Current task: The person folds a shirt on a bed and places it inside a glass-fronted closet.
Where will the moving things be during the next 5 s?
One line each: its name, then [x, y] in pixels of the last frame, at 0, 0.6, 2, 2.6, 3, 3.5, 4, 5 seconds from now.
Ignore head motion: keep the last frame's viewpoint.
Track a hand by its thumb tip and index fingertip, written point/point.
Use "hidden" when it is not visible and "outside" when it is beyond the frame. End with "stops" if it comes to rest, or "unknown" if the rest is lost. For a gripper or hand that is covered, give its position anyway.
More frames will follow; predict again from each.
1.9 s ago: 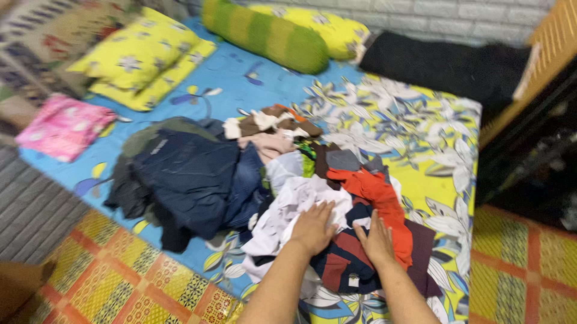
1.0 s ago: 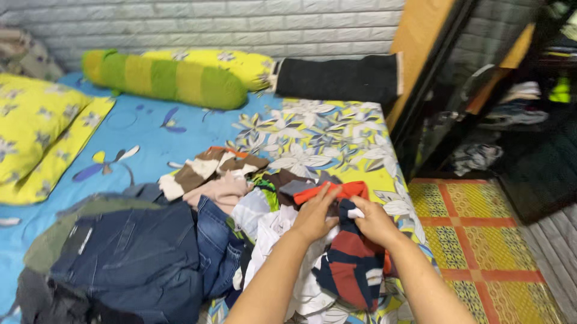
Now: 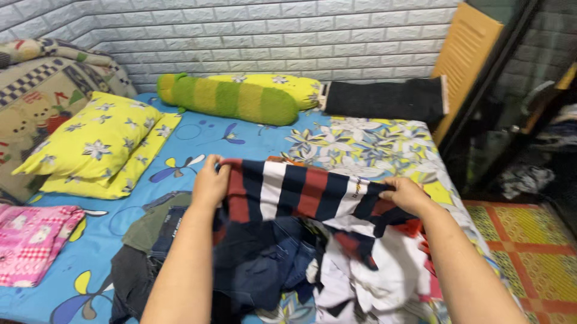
navy, red and white striped shirt: [307, 193] [270, 223] [287, 210] [303, 188] [303, 171] [311, 165] [299, 193] [270, 192]
left hand: [228, 165]/[222, 162] [255, 237]/[250, 217] [271, 226]/[269, 208] [254, 198]/[251, 193] [245, 146]/[240, 149] [257, 199]/[254, 183] [253, 226]/[255, 222] [204, 202]/[204, 201]
right hand: [376, 197]/[372, 192] [324, 232]/[335, 216] [360, 249]/[361, 245] [402, 160]/[400, 160] [388, 147]/[388, 149] [406, 189]/[409, 187] [310, 235]/[312, 222] [329, 231]/[327, 226]

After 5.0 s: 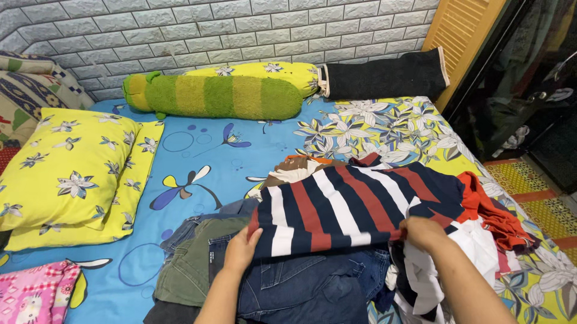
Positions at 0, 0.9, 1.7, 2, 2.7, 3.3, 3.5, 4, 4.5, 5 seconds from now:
navy, red and white striped shirt: [347, 205] [332, 208] [336, 212] [339, 212] [347, 209] [346, 211] [351, 210] [363, 217] [367, 218] [355, 219]
left hand: [262, 231]/[256, 228] [253, 229]/[235, 219] [343, 242]/[334, 221] [364, 231]/[351, 209] [371, 226]/[357, 207] [388, 239]/[369, 209] [370, 237]/[368, 209] [372, 253]/[384, 231] [382, 257]/[386, 232] [394, 199]/[388, 207]
right hand: [407, 233]/[400, 228] [357, 233]/[353, 229] [421, 215]/[427, 218] [411, 212]/[415, 219] [410, 206]/[410, 209] [434, 215]/[440, 218] [449, 199]/[449, 203] [470, 230]/[473, 231] [471, 234]/[473, 230] [423, 200]/[423, 194]

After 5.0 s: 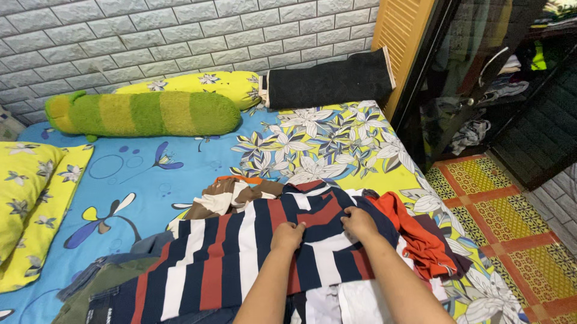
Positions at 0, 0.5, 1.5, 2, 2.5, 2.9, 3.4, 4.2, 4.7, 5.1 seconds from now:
navy, red and white striped shirt: [266, 248] [270, 242] [273, 250] [269, 253] [268, 251] [263, 250] [252, 254] [261, 247] [286, 242] [288, 239]
left hand: [302, 225]/[299, 232] [296, 229]/[301, 229] [323, 262]/[313, 238] [292, 272]/[282, 246] [224, 292]/[216, 269] [162, 283]/[145, 278] [156, 284]/[144, 265] [245, 256]/[238, 233] [285, 206]/[279, 201] [276, 205]/[271, 202]
right hand: [343, 219]/[346, 212] [367, 217]/[361, 221] [379, 249]/[385, 252] [337, 266]/[338, 244] [278, 272]/[285, 243] [216, 293]/[228, 263] [209, 296]/[224, 265] [318, 248]/[330, 230] [332, 189]/[338, 188] [334, 200]/[340, 200]

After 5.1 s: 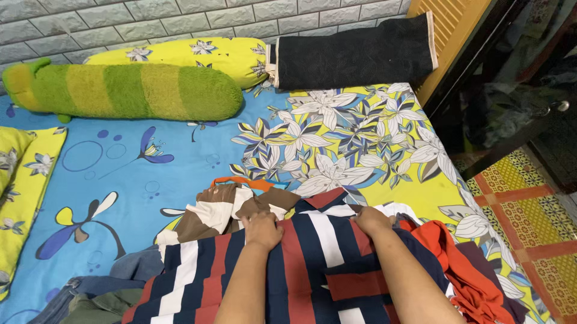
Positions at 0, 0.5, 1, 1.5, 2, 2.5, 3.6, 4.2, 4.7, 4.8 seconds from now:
navy, red and white striped shirt: [293, 270] [293, 269] [280, 294] [274, 298] [284, 295] [290, 305] [263, 321] [271, 315] [271, 320] [271, 323]
left hand: [280, 228]/[274, 221] [274, 216]/[268, 211] [262, 281]/[263, 276] [260, 310]/[270, 300] [280, 304]/[292, 288] [269, 309]/[277, 290] [166, 314]/[169, 306] [163, 284]/[157, 283] [135, 302]/[127, 299] [133, 309]/[127, 296]
right hand: [352, 220]/[359, 219] [349, 219]/[352, 212] [390, 256]/[392, 249] [395, 286]/[398, 285] [382, 225]/[389, 227] [330, 288]/[332, 259] [261, 306]/[253, 290] [262, 320]/[251, 297] outside/[228, 301] outside/[223, 305]

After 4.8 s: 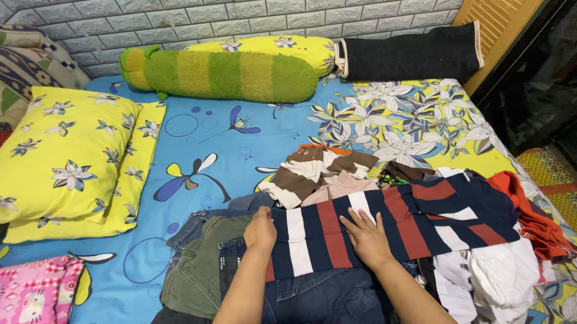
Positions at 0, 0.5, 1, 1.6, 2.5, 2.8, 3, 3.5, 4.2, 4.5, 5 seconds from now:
navy, red and white striped shirt: [386, 227] [387, 227] [369, 223] [378, 223] [387, 223] [381, 226] [378, 223] [389, 219] [393, 224] [389, 222] [389, 222]
left hand: [271, 219]/[264, 211] [284, 218]/[282, 208] [405, 207]/[398, 202] [416, 204]/[419, 193] [425, 218]/[424, 208] [422, 191]/[415, 183] [419, 195]/[408, 182] [435, 198]/[420, 195] [440, 208]/[433, 194] [427, 211]/[432, 206] [429, 205]/[423, 192]
right hand: [350, 233]/[343, 218] [363, 236]/[359, 221] [466, 208]/[464, 203] [453, 203]/[461, 197] [471, 221]/[472, 216] [466, 181]/[471, 189] [453, 178]/[461, 177] [447, 208]/[451, 190] [486, 202]/[488, 204] [471, 209]/[477, 205] [467, 198]/[474, 199]

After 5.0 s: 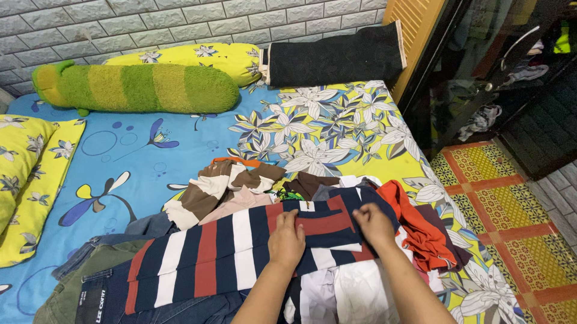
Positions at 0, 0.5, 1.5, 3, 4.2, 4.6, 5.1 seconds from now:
navy, red and white striped shirt: [266, 245] [262, 241] [263, 246] [254, 241] [277, 241] [270, 245] [268, 246]
left hand: [299, 227]/[296, 212] [300, 220]/[298, 211] [311, 236]/[297, 212] [258, 231]/[249, 210] [334, 229]/[324, 210] [321, 243]/[318, 222] [339, 273]/[333, 229]
right hand: [355, 213]/[364, 212] [353, 196]/[360, 185] [346, 217]/[352, 200] [353, 248]/[363, 235] [400, 229]/[408, 231] [379, 223]/[377, 222] [374, 222]/[380, 220]

